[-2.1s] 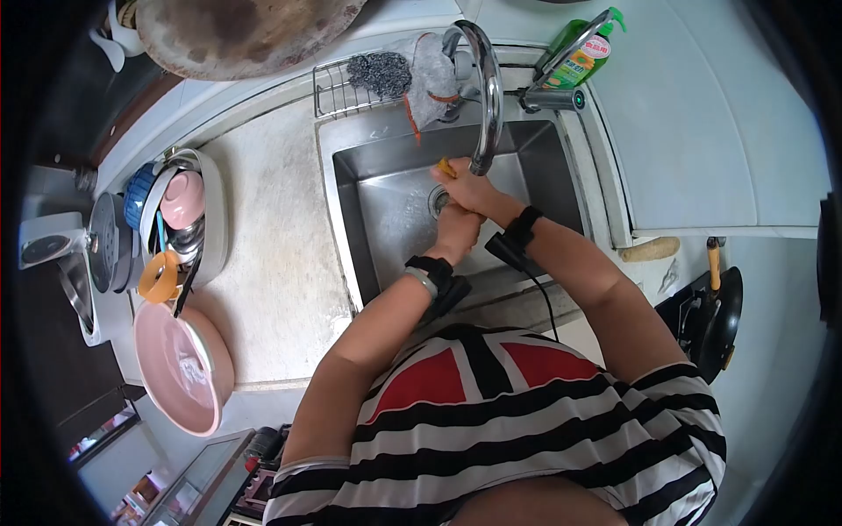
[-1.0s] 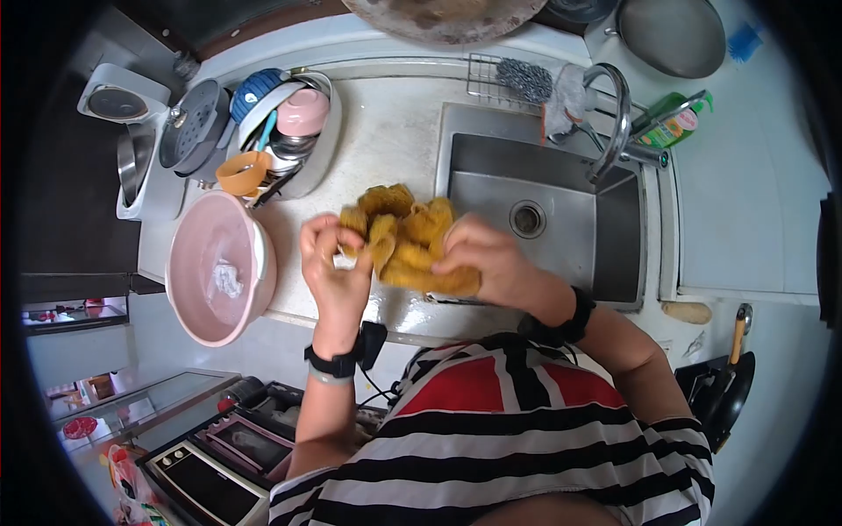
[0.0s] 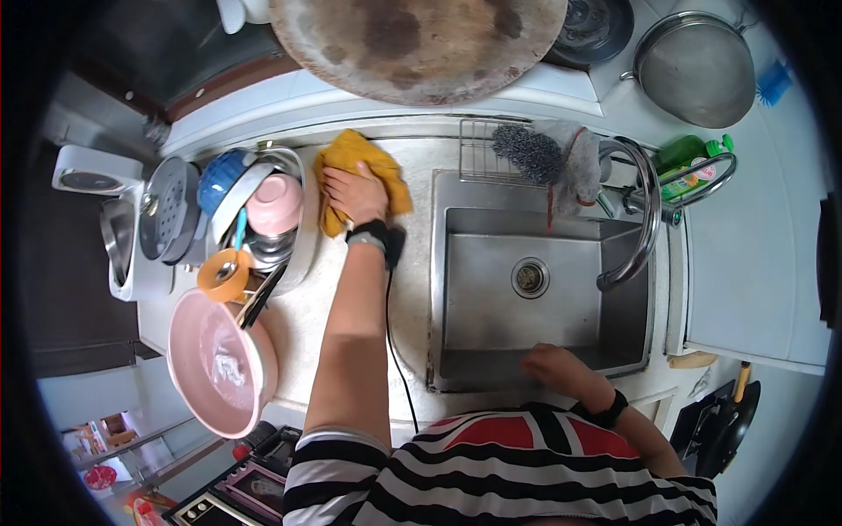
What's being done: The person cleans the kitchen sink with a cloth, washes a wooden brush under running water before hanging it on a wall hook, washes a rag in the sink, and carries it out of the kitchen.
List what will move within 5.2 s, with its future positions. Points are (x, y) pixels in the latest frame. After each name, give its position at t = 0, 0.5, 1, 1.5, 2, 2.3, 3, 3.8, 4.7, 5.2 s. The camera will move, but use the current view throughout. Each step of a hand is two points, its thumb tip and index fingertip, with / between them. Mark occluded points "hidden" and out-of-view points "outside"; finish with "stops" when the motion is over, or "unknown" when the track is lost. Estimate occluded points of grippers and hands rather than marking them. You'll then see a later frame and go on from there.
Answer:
yellow cloth: (360, 179) (431, 163) (512, 199) (624, 313) (656, 162) (616, 160) (612, 200) (669, 324) (614, 210) (555, 258)
left hand: (360, 162)/(326, 171) (463, 154)/(424, 140) (541, 215)/(545, 200) (624, 310)/(622, 300) (567, 309)/(563, 292) (521, 299)/(518, 288) (540, 301)/(538, 293) (536, 325)/(536, 314) (493, 297)/(491, 286) (500, 296)/(497, 284)
right hand: (530, 371)/(524, 365) (550, 336)/(547, 334) (583, 349)/(579, 343) (632, 318)/(645, 294) (651, 192)/(651, 173) (607, 165)/(603, 146) (595, 217)/(600, 204) (649, 330)/(671, 315) (596, 215)/(608, 197) (566, 251)/(571, 248)

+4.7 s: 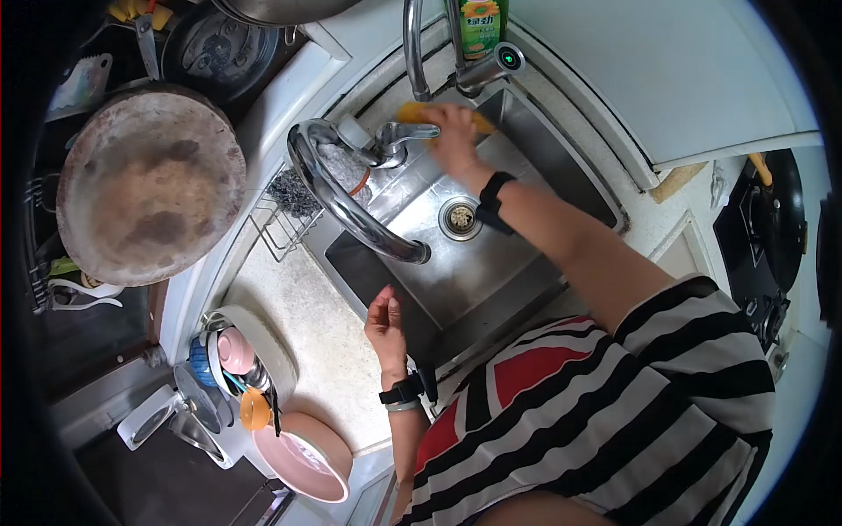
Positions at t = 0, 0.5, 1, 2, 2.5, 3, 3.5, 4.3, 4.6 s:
yellow cloth: (445, 117) (441, 204) (421, 282) (416, 192) (450, 257) (445, 263) (420, 257) (476, 245) (442, 277)
left hand: (393, 300)/(389, 290) (395, 296)/(391, 285) (381, 288)/(364, 277) (423, 210)/(413, 191) (435, 258)/(431, 243) (425, 254)/(435, 242) (383, 264)/(422, 244) (425, 259)/(464, 243) (389, 255)/(426, 233)
right hand: (433, 138)/(425, 114) (444, 189)/(450, 180) (394, 257)/(388, 238) (474, 241)/(466, 236) (475, 144)/(473, 134) (438, 161)/(433, 152) (427, 258)/(426, 240) (451, 187)/(462, 186) (420, 281)/(425, 274)

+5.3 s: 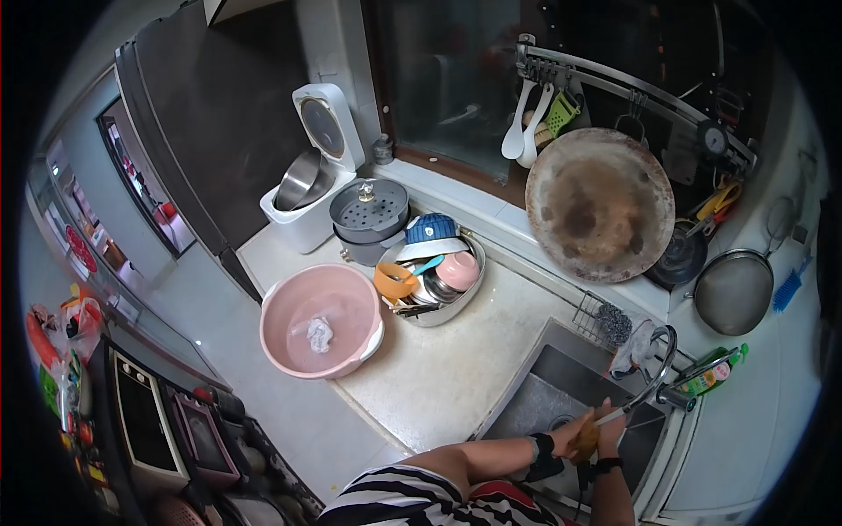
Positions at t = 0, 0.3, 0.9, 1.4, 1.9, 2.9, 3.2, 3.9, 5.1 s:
yellow cloth: (585, 438) (576, 431) (585, 439) (584, 439) (584, 439) (596, 432) (595, 422) (601, 430) (605, 431)
left hand: (595, 409)/(598, 425) (576, 395)/(596, 416) (587, 424)/(594, 428) (583, 405)/(593, 423) (589, 423)/(595, 425) (600, 408)/(606, 427) (603, 414)/(607, 424) (598, 415)/(615, 421) (610, 435)/(614, 441)
right hand: (606, 403)/(605, 415) (589, 409)/(586, 420) (608, 410)/(607, 415) (573, 419)/(577, 430) (608, 414)/(608, 412) (622, 400)/(619, 400) (637, 390)/(650, 381) (618, 423)/(609, 410) (650, 428)/(622, 418)

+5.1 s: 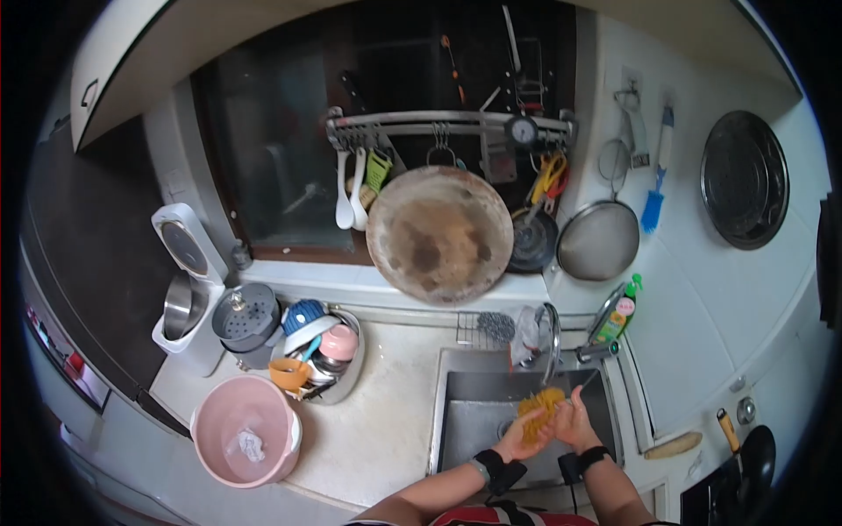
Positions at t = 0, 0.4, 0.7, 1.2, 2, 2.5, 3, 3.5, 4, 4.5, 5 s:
yellow cloth: (537, 412) (547, 429) (543, 442) (548, 451) (533, 433) (521, 419) (550, 388) (546, 364) (488, 291) (385, 107) (397, 139)
white plastic ladle: (358, 197) (358, 197) (358, 197) (358, 197) (358, 197) (358, 197) (358, 197) (358, 197) (358, 197) (358, 197) (362, 177)
left hand: (543, 412)/(551, 414) (550, 417)/(553, 409) (557, 424)/(558, 428) (559, 441)/(552, 447) (548, 444)/(538, 439) (508, 417)/(508, 404) (498, 387)/(463, 342) (568, 330)/(546, 320) (384, 294)/(388, 284) (327, 281)/(333, 275) (343, 192)/(347, 183)
right hand: (578, 387)/(546, 394) (561, 403)/(547, 397) (540, 416)/(532, 412) (530, 430)/(523, 432) (524, 420)/(527, 418) (531, 418)/(531, 394) (582, 337)/(585, 340) (570, 344)/(547, 333) (489, 227)/(457, 230) (370, 71)/(380, 60) (356, 147)/(353, 137)

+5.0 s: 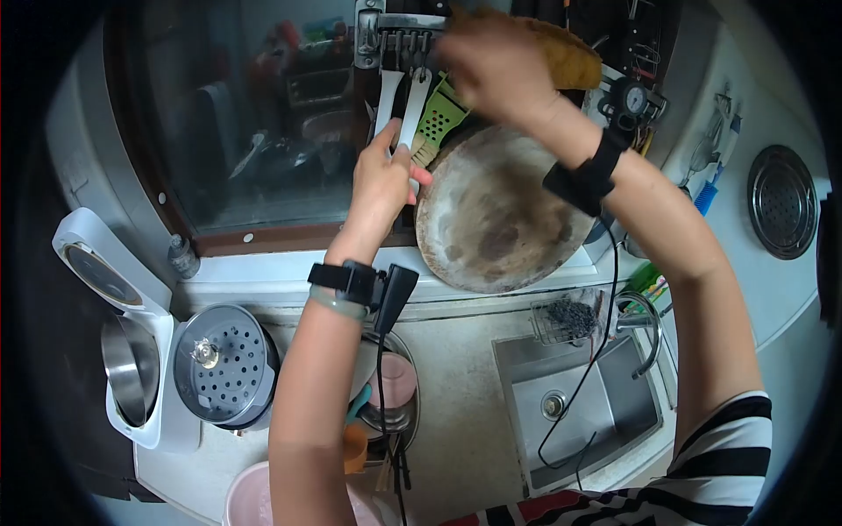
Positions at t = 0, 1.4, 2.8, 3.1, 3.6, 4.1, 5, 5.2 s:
wooden scrub brush: (422, 151) (427, 148) (626, 437) (646, 445) (640, 436) (613, 424) (608, 396) (606, 394)
white plastic ladle: (412, 118) (464, 157) (459, 186) stops
chrome faucet lever: hidden hidden hidden (693, 377) (693, 377) (659, 356) (612, 329) (612, 330)
left hand: (409, 148)/(401, 130) (416, 90)/(415, 91) (646, 463)/(640, 435) (675, 460)/(668, 439) (677, 451)/(667, 432) (641, 439)/(630, 418) (634, 406)/(619, 396) (631, 405)/(616, 394)
right hand: (459, 65)/(450, 46) (447, 104)/(450, 98) (670, 434)/(668, 433) (676, 447)/(681, 437) (659, 451)/(648, 444) (641, 399)/(632, 392) (609, 329)/(608, 338) (608, 329)/(608, 338)

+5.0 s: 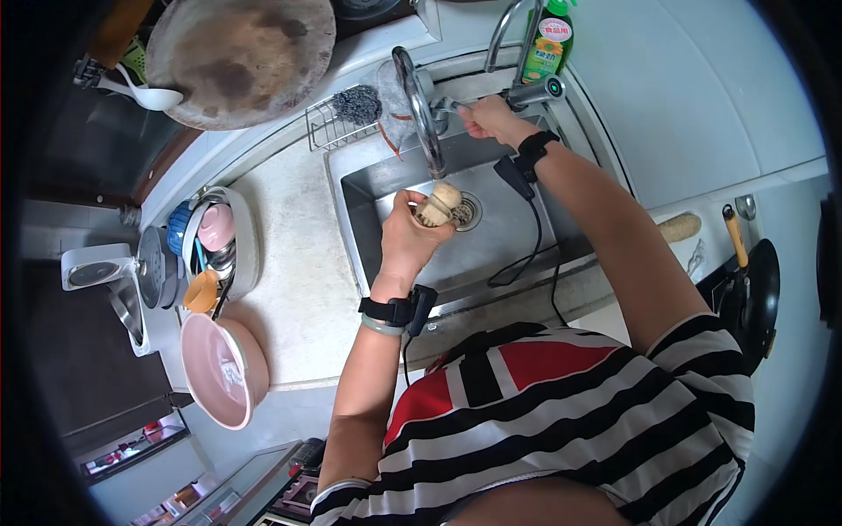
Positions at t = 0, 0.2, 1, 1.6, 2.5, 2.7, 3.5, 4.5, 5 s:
wooden scrub brush: (439, 204) (440, 201) (448, 220) (432, 215) (403, 225) (401, 224) (431, 226) (424, 216) (444, 230)
steel wool scourer: (357, 105) (357, 105) (357, 105) (357, 105) (337, 120) (325, 119) (445, 210) (430, 208) (464, 212)
left hand: (457, 224)/(424, 205) (454, 220)/(424, 201) (458, 233)/(436, 210) (454, 224)/(432, 216) (417, 245)/(396, 224) (415, 243)/(395, 221) (447, 237)/(443, 239) (438, 230)/(434, 219) (443, 236)/(437, 209)
right hand: (457, 107)/(464, 120) (458, 108)/(466, 119) (434, 198)/(452, 214) (441, 208)/(454, 213) (347, 132)/(350, 125) (335, 115)/(334, 101) (459, 223)/(438, 198) (444, 224)/(431, 204) (462, 241)/(457, 227)

